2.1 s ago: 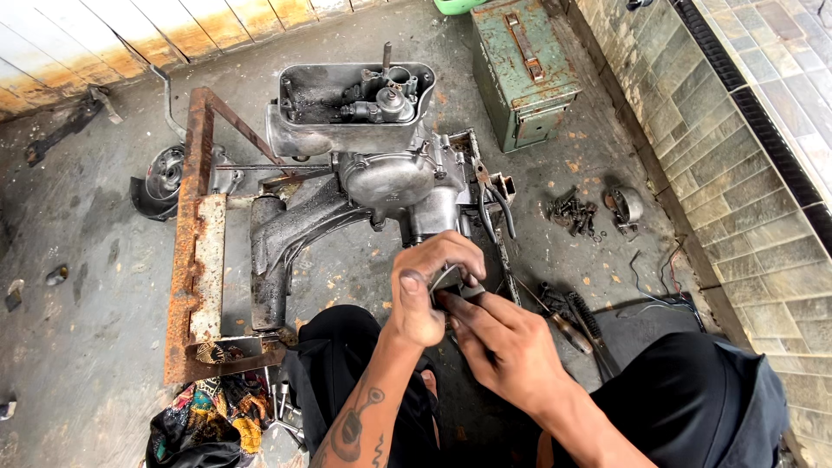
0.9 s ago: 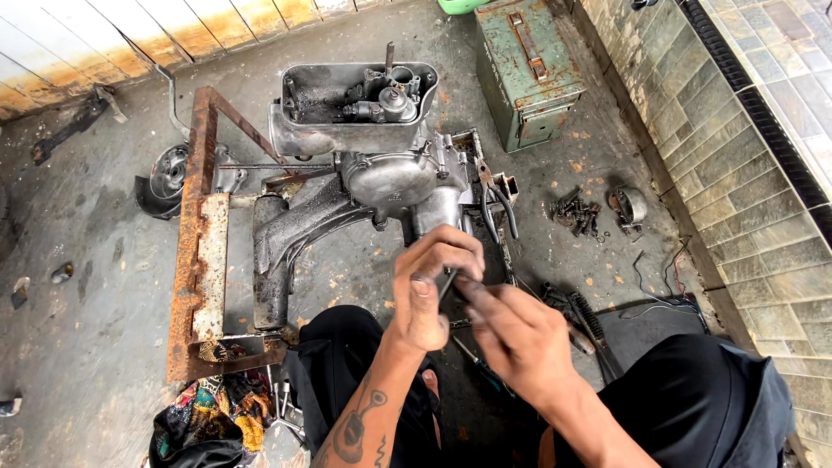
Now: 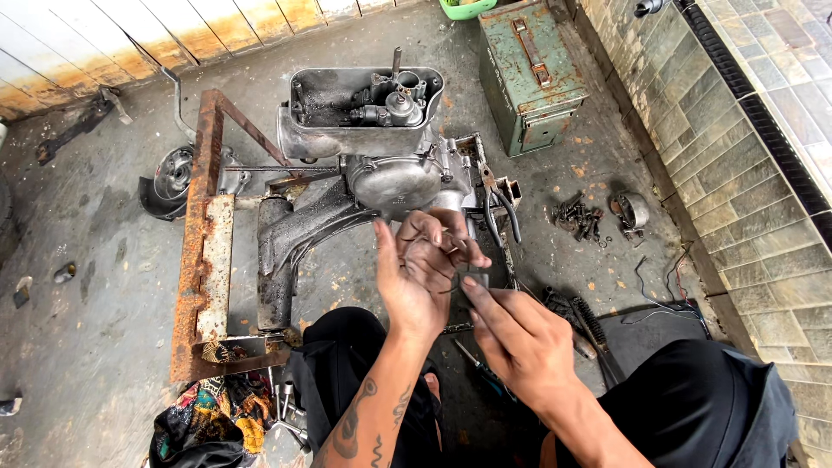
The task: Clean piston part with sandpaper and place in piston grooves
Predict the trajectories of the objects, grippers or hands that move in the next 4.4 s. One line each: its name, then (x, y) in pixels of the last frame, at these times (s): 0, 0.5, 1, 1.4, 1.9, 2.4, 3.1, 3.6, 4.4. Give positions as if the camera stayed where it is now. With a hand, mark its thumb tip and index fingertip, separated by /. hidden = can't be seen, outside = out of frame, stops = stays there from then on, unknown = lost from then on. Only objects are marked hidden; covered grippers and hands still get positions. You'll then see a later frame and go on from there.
thin metal piston ring: (435, 266) (439, 262) (453, 267) (451, 259) (452, 265) (442, 266) (442, 271) (442, 272) (502, 252)
small grey sandpaper piece: (473, 279) (467, 270) (486, 267) (482, 266) (477, 265) (457, 289) hidden hidden (525, 261)
left hand: (379, 224)/(438, 245) (374, 224)/(431, 244) (395, 235)/(442, 251) (388, 230)/(432, 248) (395, 227)/(433, 250) (380, 228)/(435, 258) (372, 225)/(445, 261) (374, 216)/(447, 251) (513, 304)/(517, 213)
right hand: (476, 313)/(471, 285) (477, 302)/(470, 272) (492, 298)/(490, 268) (483, 308)/(471, 275) (486, 299)/(478, 265) (466, 330)/(458, 291) (476, 319)/(467, 283) (521, 281)/(530, 288) (534, 268)/(512, 269)

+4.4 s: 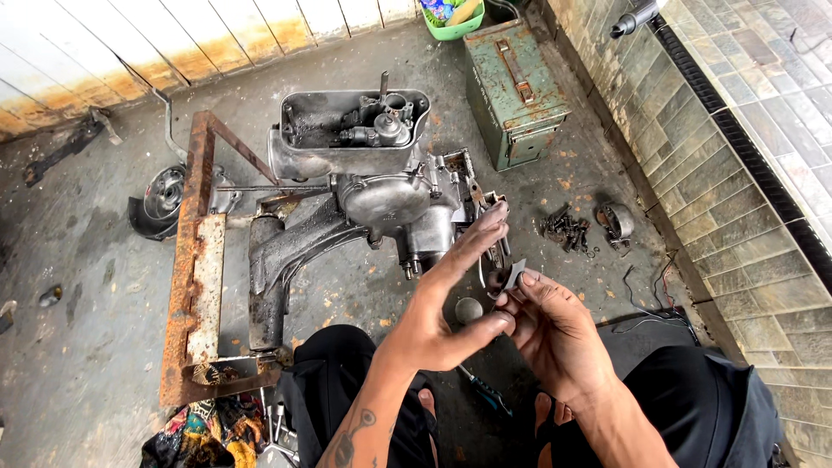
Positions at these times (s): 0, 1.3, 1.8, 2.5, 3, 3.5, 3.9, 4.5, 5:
thin metal piston ring: (491, 266) (485, 277) (473, 274) (481, 276) (466, 305) (429, 296) (422, 307) (413, 314) (423, 308)
small grey sandpaper piece: (515, 274) (497, 300) (493, 298) (514, 288) (493, 304) (461, 312) (456, 309) hidden hidden
left hand: (504, 317)/(505, 229) (490, 308)/(492, 249) (490, 307)/(471, 246) (486, 313)/(481, 244) (439, 266)/(491, 278) (376, 252)/(448, 276) (361, 313)/(462, 299) (351, 334)/(453, 302) (371, 315)/(460, 295)
right hand: (524, 281)/(503, 282) (508, 303)/(511, 328) (506, 318)/(496, 293) (530, 291)/(507, 295) (504, 307)/(484, 309) (487, 326)/(480, 302) (466, 337)/(459, 310) (462, 352)/(453, 322) (448, 338)/(439, 321)

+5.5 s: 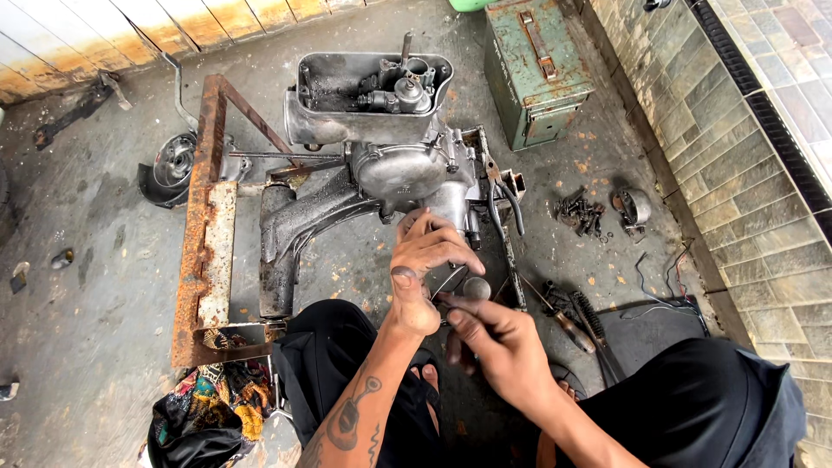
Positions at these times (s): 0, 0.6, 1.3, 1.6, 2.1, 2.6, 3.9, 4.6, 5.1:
small grey sandpaper piece: (446, 307) (462, 297) (481, 287) (485, 286) (482, 286) (481, 290) hidden hidden hidden
left hand: (396, 281)/(480, 276) (393, 282)/(477, 272) (389, 261)/(473, 258) (394, 260)/(475, 259) (396, 265)/(477, 261) (405, 268)/(477, 259) (413, 282)/(482, 271) (395, 284)/(480, 268) (383, 319)/(478, 276)
right hand: (454, 320)/(436, 304) (470, 320)/(468, 311) (495, 290)/(480, 285) (494, 288)/(480, 287) (499, 284)/(477, 274) (484, 299)/(482, 281) (460, 324)/(448, 297) (454, 328)/(443, 301) (472, 318)/(463, 292)

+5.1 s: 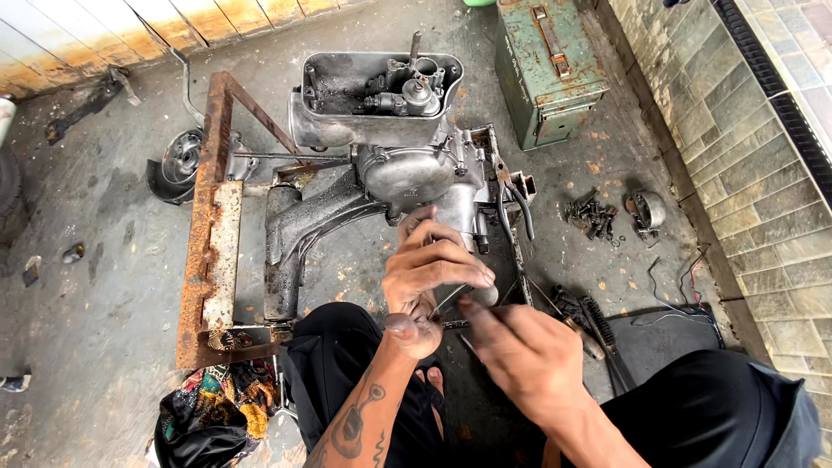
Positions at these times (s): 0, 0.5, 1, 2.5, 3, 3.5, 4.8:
thin metal piston ring: (449, 300) (443, 299) (436, 296) (513, 270) (510, 285) (512, 298) (522, 256)
left hand: (388, 334)/(487, 286) (363, 344)/(478, 288) (353, 319)/(473, 287) (509, 286)/(513, 262) (494, 276)/(503, 283) (504, 298)/(514, 286) (505, 283)/(500, 274)
right hand: (480, 327)/(470, 300) (456, 347)/(444, 318) (460, 338)/(451, 309) (542, 292)/(535, 275) (530, 307)/(521, 290) (540, 306)/(529, 287) (540, 285)/(523, 269)

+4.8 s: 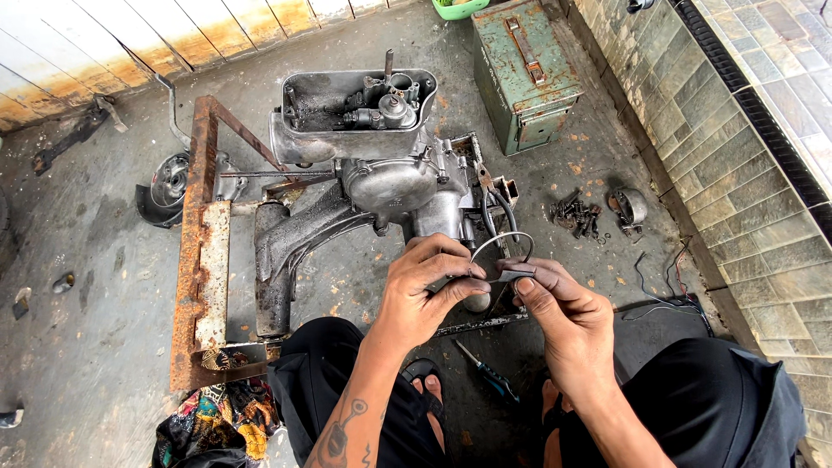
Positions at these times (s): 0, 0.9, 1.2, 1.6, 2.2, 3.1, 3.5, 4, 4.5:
thin metal piston ring: (502, 256) (502, 245) (508, 254) (497, 251) (489, 242) (514, 276) (521, 274) (514, 243) (511, 255)
small grey sandpaper piece: (516, 273) (509, 259) (493, 259) (502, 257) (516, 254) (533, 283) (528, 273) (516, 255) hidden
left hand: (487, 283)/(482, 274) (482, 265)/(477, 266) (473, 263)/(470, 268) (479, 258)/(468, 269) (461, 248)/(454, 257) (494, 278)/(495, 269) (479, 276)/(485, 266) (486, 261)/(482, 260) (474, 264)/(476, 266)
right hand: (521, 283)/(505, 269) (516, 276)/(517, 253) (499, 284)/(492, 255) (487, 292)/(480, 270) (530, 270)/(521, 250) (543, 295)/(534, 280) (541, 292)/(535, 277) (522, 283)/(532, 254) (498, 283)/(496, 249)

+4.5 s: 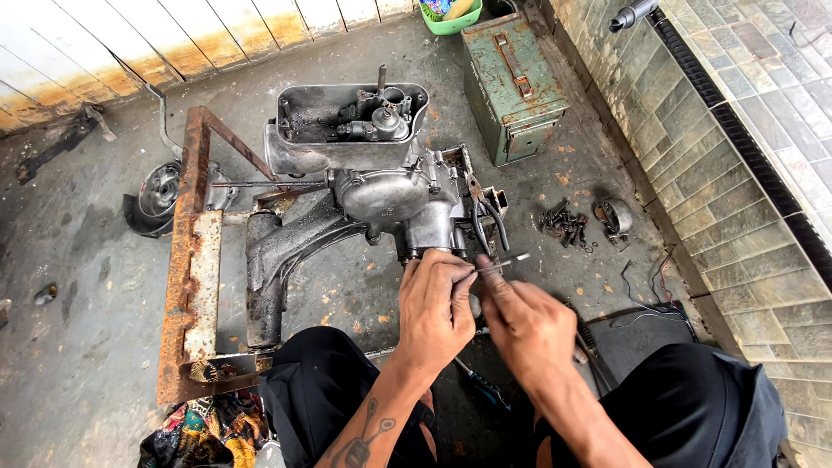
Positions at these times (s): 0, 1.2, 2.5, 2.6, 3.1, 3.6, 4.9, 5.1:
thin metal piston ring: (501, 263) (501, 256) (497, 265) (492, 254) (490, 249) (501, 251) (491, 241) (487, 243)
left hand: (465, 272)/(467, 274) (470, 266)/(467, 259) (468, 265)/(467, 271) (467, 263)/(466, 268) (462, 255)/(462, 252) (475, 264)/(470, 268) (474, 262)/(470, 268) (468, 260)/(462, 269)
right hand: (489, 290)/(486, 257) (522, 278)/(512, 264) (482, 293)/(475, 268) (501, 278)/(492, 255) (511, 271)/(502, 257) (497, 287)/(516, 275) (507, 278)/(496, 257) (501, 283)/(490, 257)

